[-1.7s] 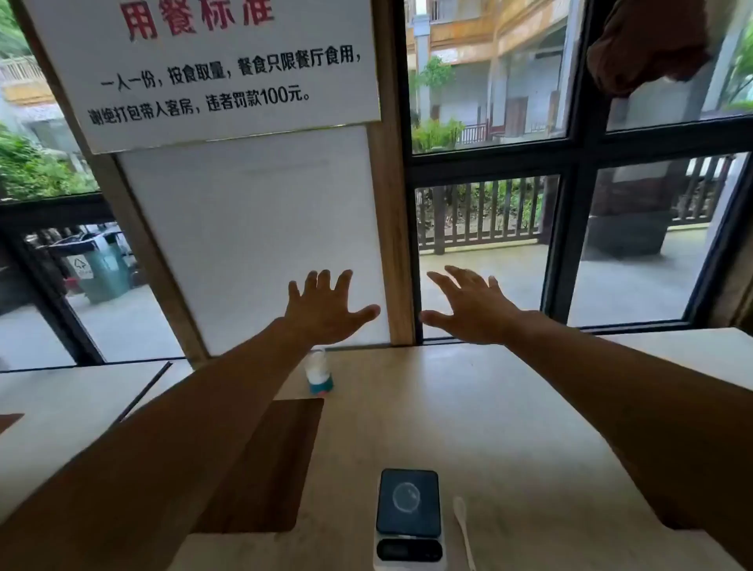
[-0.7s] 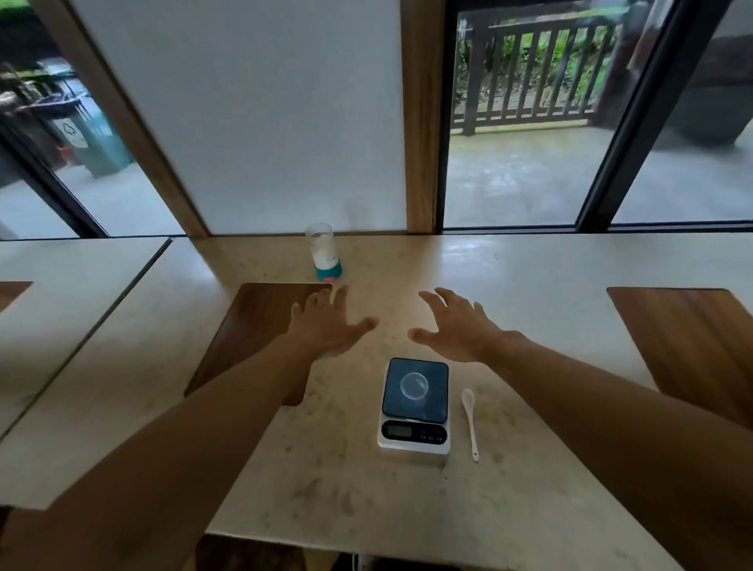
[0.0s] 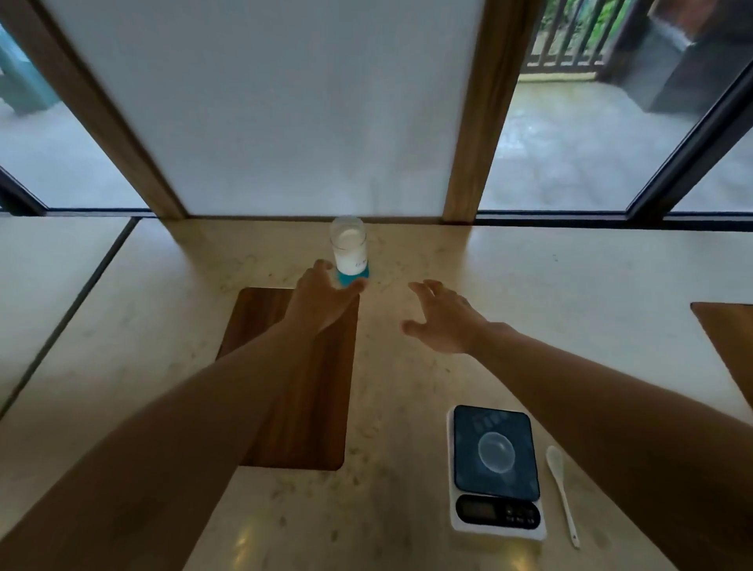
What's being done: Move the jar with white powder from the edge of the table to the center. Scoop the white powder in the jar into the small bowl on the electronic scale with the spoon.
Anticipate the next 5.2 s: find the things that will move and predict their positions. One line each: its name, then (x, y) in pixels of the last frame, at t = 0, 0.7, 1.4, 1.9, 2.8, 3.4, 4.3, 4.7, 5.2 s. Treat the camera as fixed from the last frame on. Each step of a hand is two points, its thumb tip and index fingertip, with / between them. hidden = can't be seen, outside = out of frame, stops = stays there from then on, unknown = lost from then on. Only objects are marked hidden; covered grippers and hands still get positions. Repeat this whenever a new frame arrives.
clear jar of white powder with teal base: (349, 250) (349, 250) (351, 251) (382, 271) (440, 406) (443, 424) (445, 430) (443, 433) (453, 440)
small white spoon: (562, 493) (562, 493) (562, 493) (562, 493) (562, 493) (562, 493) (568, 434) (491, 421) (483, 437)
left hand: (366, 280)/(333, 266) (367, 265)/(331, 246) (370, 262)/(344, 240) (402, 291)/(374, 258) (457, 444)/(433, 382) (465, 463)/(438, 401) (465, 469)/(436, 407) (459, 468)/(436, 409) (466, 474)/(446, 410)
right hand: (399, 324)/(411, 279) (377, 275)/(383, 249) (381, 281)/(384, 260) (415, 301)/(418, 276) (559, 456)/(563, 453) (565, 518)/(581, 543) (569, 460)/(569, 469) (530, 444)/(525, 439) (503, 443)/(505, 451)

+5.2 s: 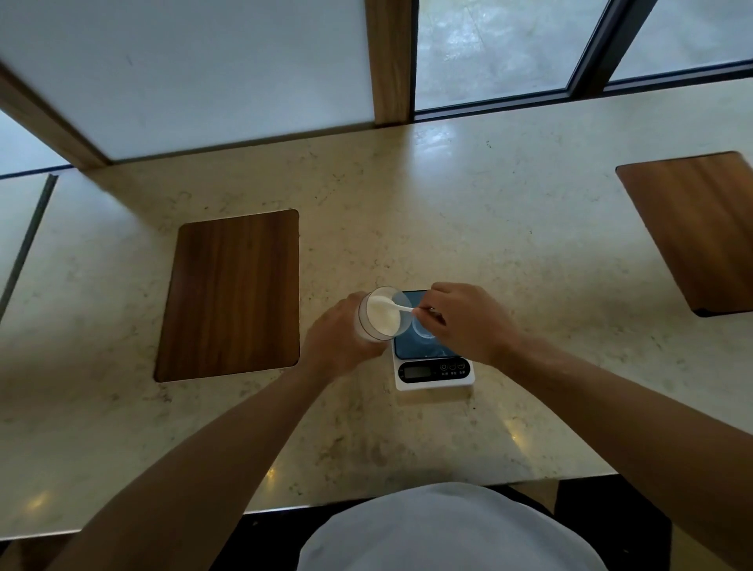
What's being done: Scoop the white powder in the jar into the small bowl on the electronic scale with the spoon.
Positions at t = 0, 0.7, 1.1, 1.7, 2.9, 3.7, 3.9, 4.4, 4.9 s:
small white spoon: (406, 308) (406, 320) (409, 313) (430, 297) (452, 321) (451, 318) (454, 315) (444, 289) (401, 308)
right hand: (417, 307)/(423, 314) (419, 304)/(430, 329) (425, 299)/(433, 326) (460, 287)/(459, 308) (469, 310)/(471, 328) (465, 315)/(472, 327) (467, 320)/(475, 327) (467, 288)/(472, 301) (414, 308)/(423, 312)

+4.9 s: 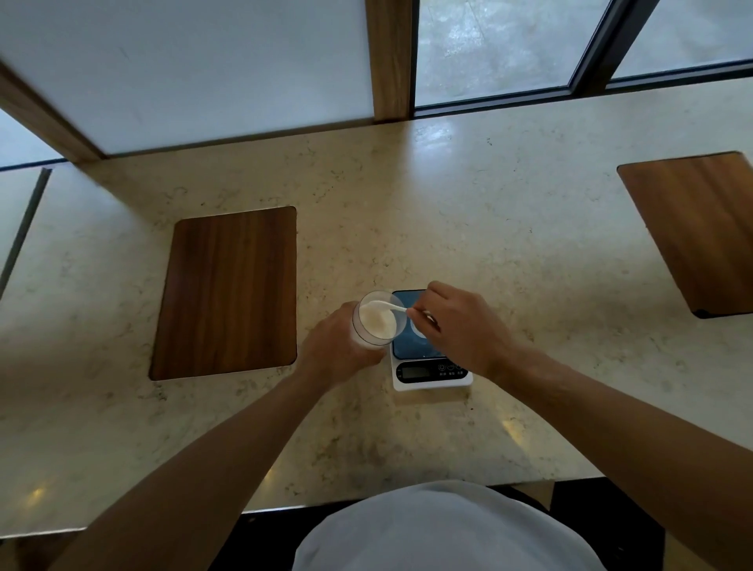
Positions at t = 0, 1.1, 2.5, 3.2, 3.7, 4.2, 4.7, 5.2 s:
clear jar of white powder with teal base: (378, 320) (379, 319) (367, 315) (370, 314) (370, 314) (365, 311) (359, 303) (332, 278)
small white spoon: (399, 308) (404, 314) (454, 324) (451, 318) (453, 316) (455, 317) (434, 296) (395, 270)
left hand: (392, 347)/(370, 303) (392, 346)/(370, 302) (384, 346)/(359, 302) (387, 343)/(361, 299) (386, 343)/(360, 300) (386, 338)/(356, 299) (382, 330)/(347, 294) (356, 298)/(322, 268)
right hand: (412, 309)/(421, 313) (420, 298)/(428, 325) (476, 316)/(476, 333) (467, 310)/(471, 325) (467, 313)/(473, 322) (471, 321)/(476, 326) (456, 305)/(445, 318) (404, 285)/(398, 290)

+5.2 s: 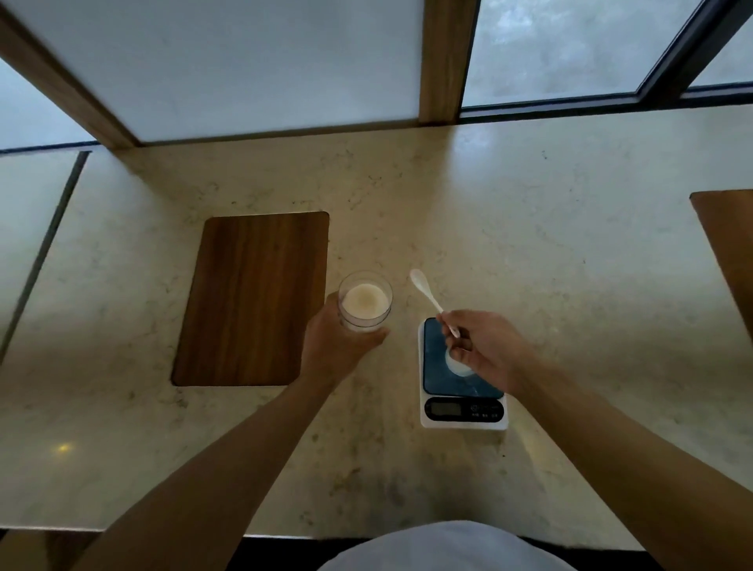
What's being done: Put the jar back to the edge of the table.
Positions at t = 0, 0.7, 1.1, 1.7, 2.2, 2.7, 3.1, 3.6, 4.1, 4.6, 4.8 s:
clear jar of white powder with teal base: (365, 303) (327, 197) (316, 167) (310, 166) stops
small white spoon: (434, 301) (393, 230) (383, 216) (379, 214) (382, 214) (405, 230) (466, 294) (526, 354) (527, 369) stops
left hand: (390, 329)/(355, 290) (353, 213)/(314, 193) (343, 179)/(304, 164) (336, 168)/(301, 160) (334, 184)/(285, 166) (346, 221)/(293, 203) (374, 279)/(327, 245) (402, 333)/(359, 292) (416, 351)/(379, 308) (421, 360)/(384, 318) (426, 362)/(388, 319)
right hand: (443, 319)/(436, 323) (400, 247)/(397, 252) (390, 231)/(386, 233) (385, 229)/(382, 230) (388, 230)/(385, 232) (412, 247)/(405, 247) (470, 293)/(468, 287) (528, 372)/(523, 365) (529, 390)/(524, 386) (526, 392)/(524, 394) (525, 390)/(523, 395)

